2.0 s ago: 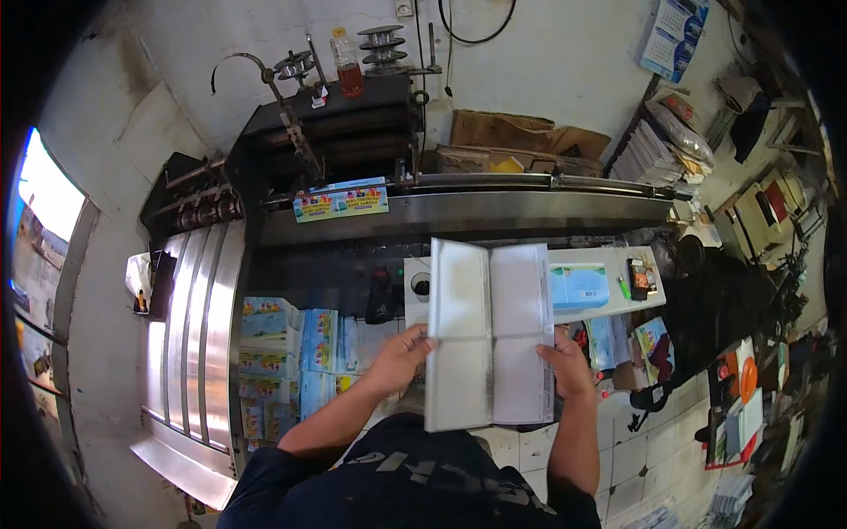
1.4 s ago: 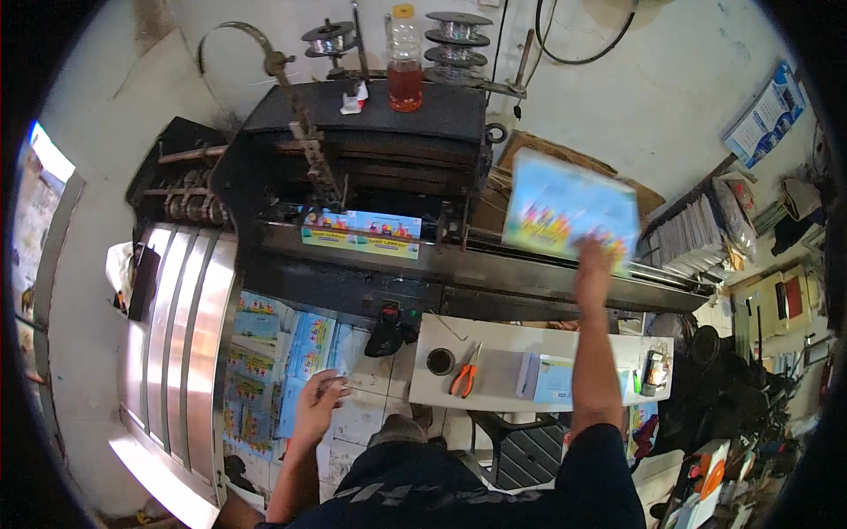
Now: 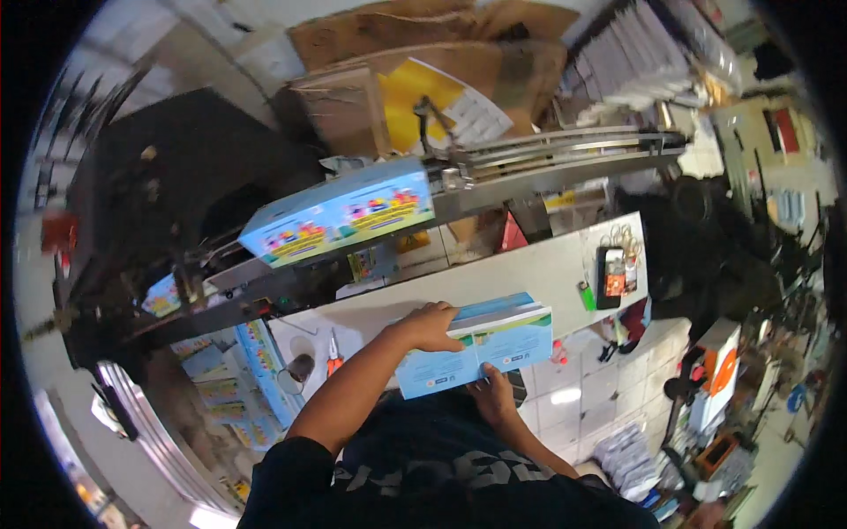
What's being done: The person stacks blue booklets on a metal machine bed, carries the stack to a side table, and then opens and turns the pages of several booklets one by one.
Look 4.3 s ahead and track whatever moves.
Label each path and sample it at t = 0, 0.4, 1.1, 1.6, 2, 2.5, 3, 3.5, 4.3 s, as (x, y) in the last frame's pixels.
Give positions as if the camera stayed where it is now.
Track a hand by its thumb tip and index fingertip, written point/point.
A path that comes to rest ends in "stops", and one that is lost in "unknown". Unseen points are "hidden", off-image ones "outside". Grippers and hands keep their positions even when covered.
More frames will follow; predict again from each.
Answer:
stack of blue booklets: (474, 348) (476, 339) (447, 339) (434, 341) stops
left hand: (459, 350)/(454, 307) (452, 345)/(444, 304) (487, 359)/(492, 353) (439, 429)/(438, 426) (458, 406)/(465, 406) (385, 388)/(403, 387) (378, 379)/(375, 381) (368, 378)/(362, 372) (402, 395)/(394, 392)
right hand: (484, 366)/(486, 357) (480, 354)/(484, 343) (459, 337)/(434, 309) (497, 233)/(504, 226) (521, 209)/(504, 213) (507, 197)/(490, 204) (486, 209)/(493, 198) (521, 248)/(522, 221) (472, 360)/(469, 330)

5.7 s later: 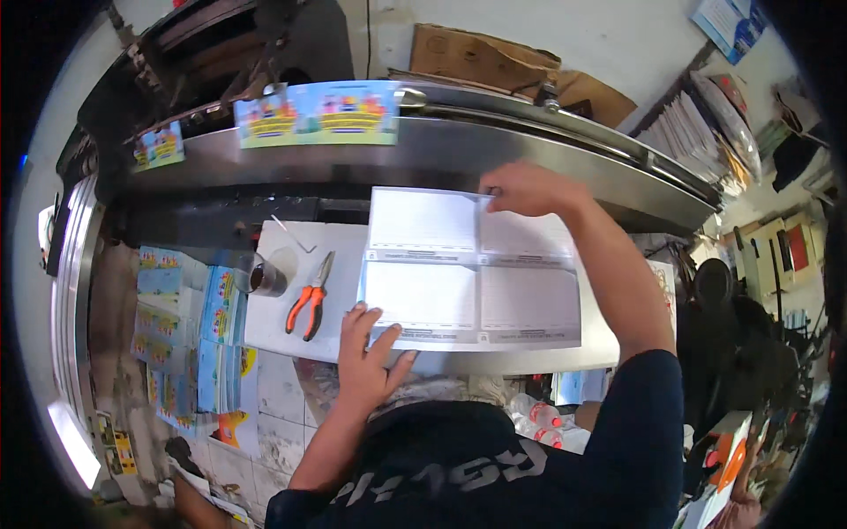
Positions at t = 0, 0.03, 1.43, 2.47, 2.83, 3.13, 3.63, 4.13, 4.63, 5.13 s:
blue booklet: (472, 267) (476, 268) (469, 331) (429, 409) (396, 414) (433, 440) (452, 296) (452, 287) (437, 315) (433, 307)
left hand: (413, 354)/(397, 330) (411, 354)/(396, 329) (387, 364)/(378, 346) (341, 446)/(338, 392) (294, 449)/(289, 394) (288, 416)/(312, 385) (397, 374)/(385, 340) (409, 372)/(412, 347) (396, 393)/(397, 384) (453, 384)/(453, 347)
right hand: (497, 207)/(492, 191) (494, 209)/(489, 194) (502, 390)/(493, 378) (490, 460)/(473, 453) (544, 430)/(529, 422) (543, 424)/(542, 412) (557, 254)/(549, 251) (562, 231)/(589, 183) (477, 372)/(471, 322) (490, 288)/(476, 260)

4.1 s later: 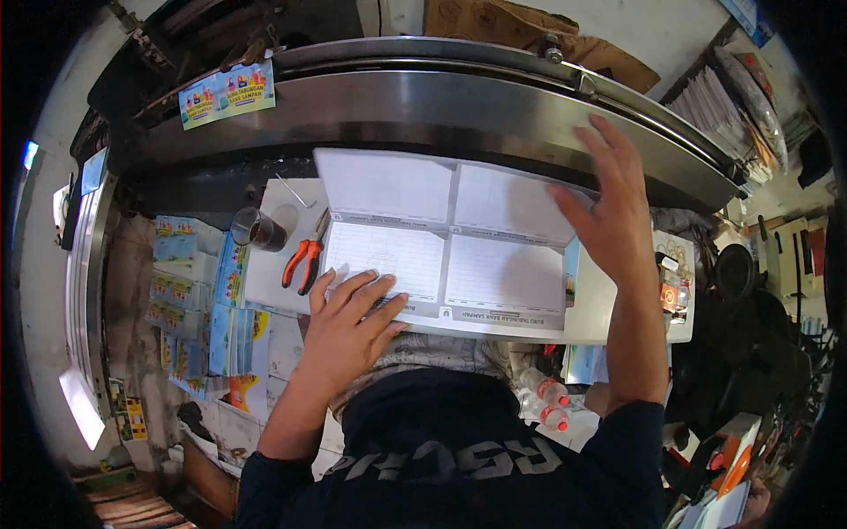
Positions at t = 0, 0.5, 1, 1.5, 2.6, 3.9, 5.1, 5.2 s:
blue booklet: (94, 172) (94, 172) (94, 172) (94, 172) (94, 172) (94, 172) (85, 196) (91, 204)
blue booklet: (447, 238) (438, 266) (438, 258) (433, 234) (199, 104) stops
left hand: (398, 328)/(402, 300) (382, 349)/(383, 338) (444, 344)/(444, 303) (439, 330)/(438, 289) (348, 353)/(336, 335) (343, 337)/(335, 324) (108, 184)/(90, 195) (114, 206)/(96, 215)
right hand: (566, 178)/(594, 125) (471, 333)/(465, 276) (484, 238)/(473, 208) (480, 171)/(470, 148) (487, 157)/(474, 120) (566, 213)/(577, 196) (417, 151)/(428, 134) (416, 151)/(427, 134)

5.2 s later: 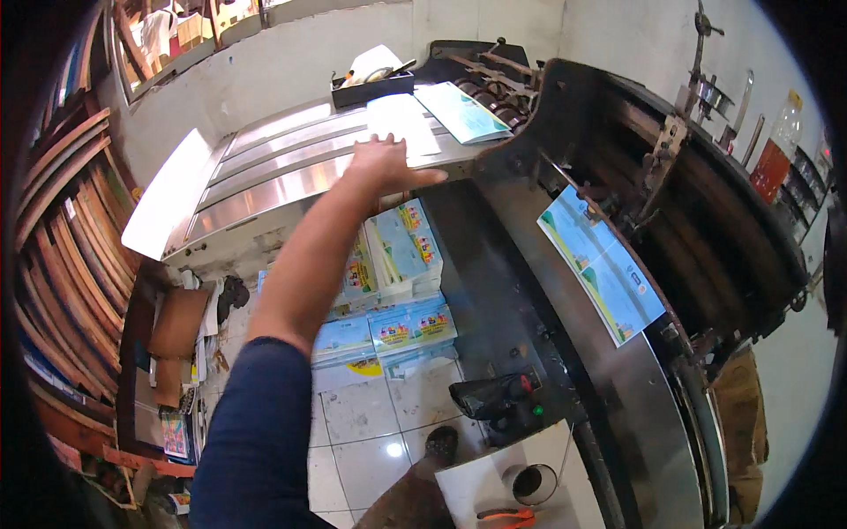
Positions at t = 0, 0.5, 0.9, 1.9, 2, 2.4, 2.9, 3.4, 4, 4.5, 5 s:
blue booklet: (462, 111) (462, 111) (460, 121) outside outside outside outside outside outside outside outside
blue booklet: (402, 126) (413, 66) (442, 113) hidden outside outside outside outside outside (704, 459) (640, 327)
left hand: (427, 183)/(397, 147) (427, 94)/(435, 79) (444, 145)/(454, 132) unknown

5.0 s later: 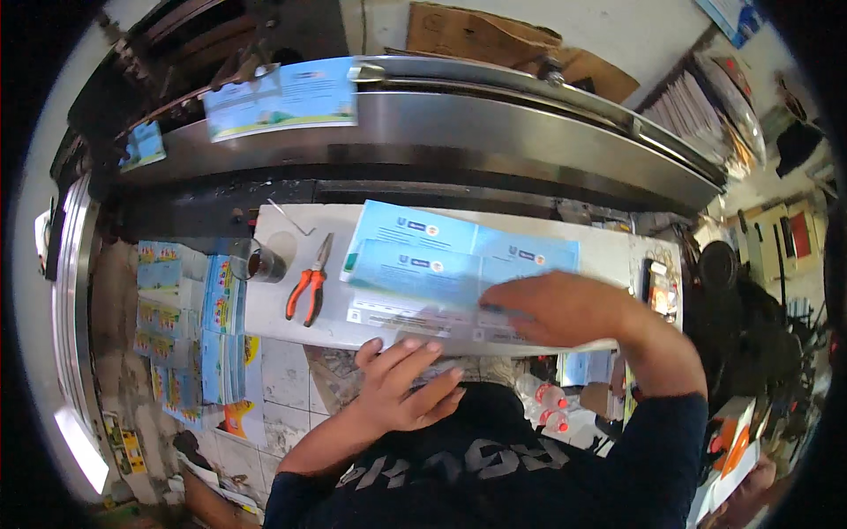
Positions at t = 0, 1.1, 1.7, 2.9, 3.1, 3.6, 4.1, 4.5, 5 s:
blue booklet: (457, 288) (405, 55) (212, 118) stops
blue booklet: hidden (459, 258) (454, 302) (428, 93) stops
blue booklet: hidden hidden hidden (459, 266) (470, 271) (481, 240) (440, 103) (228, 101) (228, 101)
left hand: (454, 380)/(453, 361) (456, 369)/(462, 337) (440, 363)/(425, 335) (453, 360)/(448, 321) (414, 342)/(360, 298) (403, 309)/(391, 283) (408, 311)/(384, 282) (412, 314)/(385, 282) (392, 304)/(346, 266)
right hand: (516, 326)/(489, 295) (453, 72)/(418, 51) (510, 315)/(489, 288) (461, 214)/(448, 179) (496, 328)/(485, 279) (503, 181)/(493, 166) (519, 71)/(491, 46) (455, 152)/(437, 134) (521, 251)/(498, 235)

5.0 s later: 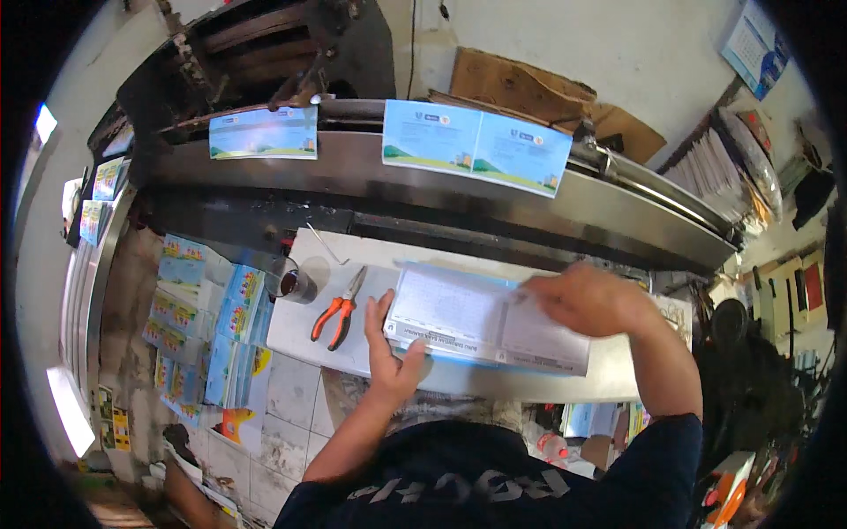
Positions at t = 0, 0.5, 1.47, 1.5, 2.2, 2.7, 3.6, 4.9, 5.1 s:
blue booklet: (487, 315) (464, 61) (484, 147) (484, 147) (484, 147) (484, 147) (484, 147) hidden hidden
blue booklet: hidden (497, 313) (511, 291) (512, 291) (470, 103) (479, 141) stops
blue booklet: hidden hidden hidden hidden (495, 314) (495, 322) (492, 174) (484, 146) (484, 146)
blue booklet: hidden hidden hidden hidden hidden hidden (494, 318) (505, 290) (504, 290)
left hand: (419, 340)/(380, 299) (428, 335)/(396, 298) (412, 331)/(393, 297) (412, 331)/(394, 297) (416, 333)/(396, 297) (402, 345)/(385, 299) (403, 336)/(385, 300) (505, 403)/(495, 350) (503, 404)/(493, 350)
right hand: (546, 306)/(526, 289) (521, 111)/(495, 83) (542, 243)/(530, 226) (542, 242)/(531, 226) (509, 137)/(480, 110) (514, 378)/(499, 325) (551, 163)/(527, 130) (525, 236)/(523, 224) (530, 233)/(522, 220)

